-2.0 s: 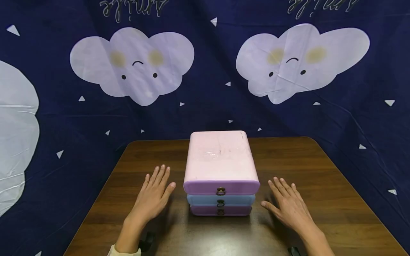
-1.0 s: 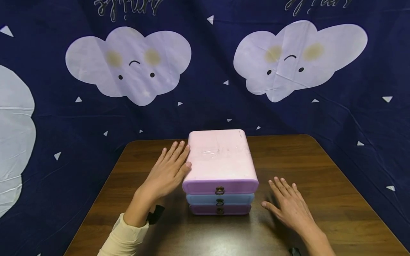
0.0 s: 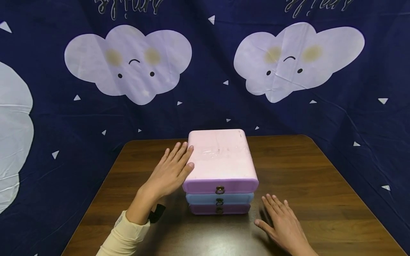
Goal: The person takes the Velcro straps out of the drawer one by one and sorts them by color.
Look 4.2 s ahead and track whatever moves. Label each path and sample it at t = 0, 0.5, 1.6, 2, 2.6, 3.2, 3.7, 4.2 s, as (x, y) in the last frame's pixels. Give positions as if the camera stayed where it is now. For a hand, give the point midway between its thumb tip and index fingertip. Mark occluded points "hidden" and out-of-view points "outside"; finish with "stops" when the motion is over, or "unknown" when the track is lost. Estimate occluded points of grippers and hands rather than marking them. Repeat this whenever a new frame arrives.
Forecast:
purple plastic drawer with ring pull: (220, 186) (220, 186) (220, 186) (221, 187) (221, 186) (221, 191) (222, 200) (221, 208)
right hand: (260, 210) (245, 223) (222, 198) (222, 195) (216, 195) (216, 203) (219, 217) (218, 232)

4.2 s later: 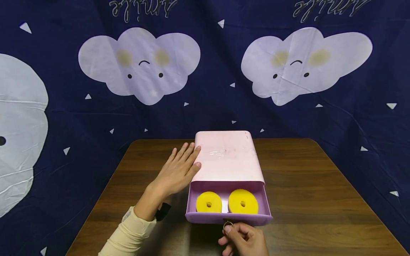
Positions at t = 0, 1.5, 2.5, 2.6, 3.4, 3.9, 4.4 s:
right hand: (224, 231) (256, 241) (254, 204) (251, 206) (241, 211) stops

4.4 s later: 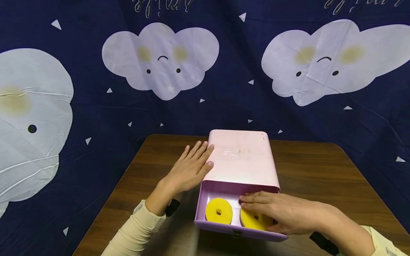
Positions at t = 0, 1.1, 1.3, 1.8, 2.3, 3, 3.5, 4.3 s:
yellow Velcro strap roll: (256, 217) (257, 213) (258, 213) (266, 212) (288, 197) (312, 178) (300, 177) (286, 189)
right hand: (253, 219) (253, 215) (254, 213) (262, 210) (283, 194) (313, 179) (300, 177) (284, 188)

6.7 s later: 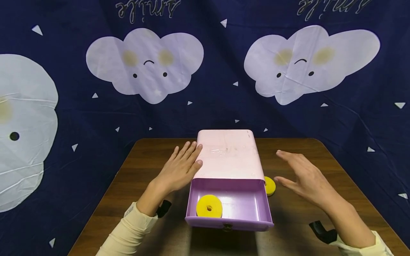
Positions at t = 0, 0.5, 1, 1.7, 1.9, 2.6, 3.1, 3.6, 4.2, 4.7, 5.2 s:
yellow Velcro strap roll: (209, 207) (209, 207) (209, 207) (209, 207) (209, 207) (209, 207) (209, 207) (210, 207) (214, 199) (231, 186) (268, 170)
right hand: (277, 166) (245, 182) (223, 194) (210, 205) (210, 206) (206, 208) (208, 209) (209, 209) (215, 200) (234, 188) (272, 171)

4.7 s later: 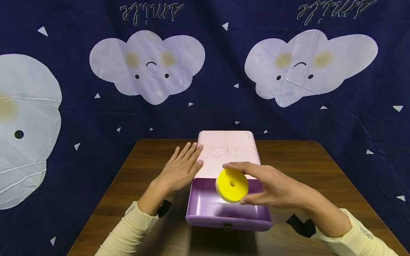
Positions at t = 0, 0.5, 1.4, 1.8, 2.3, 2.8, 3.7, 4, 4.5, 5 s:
yellow Velcro strap roll: (232, 185) (268, 170) (291, 179) (288, 184) (285, 187) stops
right hand: (235, 186) (272, 171) (293, 178) (290, 182) (287, 185) (288, 186) (288, 212) (275, 231) (240, 243) (227, 240)

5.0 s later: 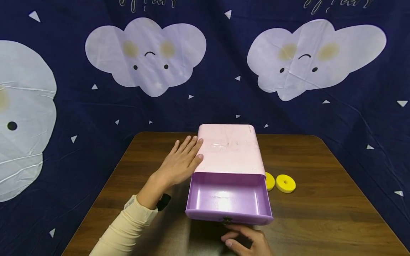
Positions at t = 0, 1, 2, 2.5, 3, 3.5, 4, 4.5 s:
purple plastic drawer with ring pull: (229, 201) (229, 199) (229, 186) (229, 182) (229, 178) stops
right hand: (227, 235) (225, 226) (224, 198) (224, 190) (225, 186) (225, 185) (233, 186) (246, 192)

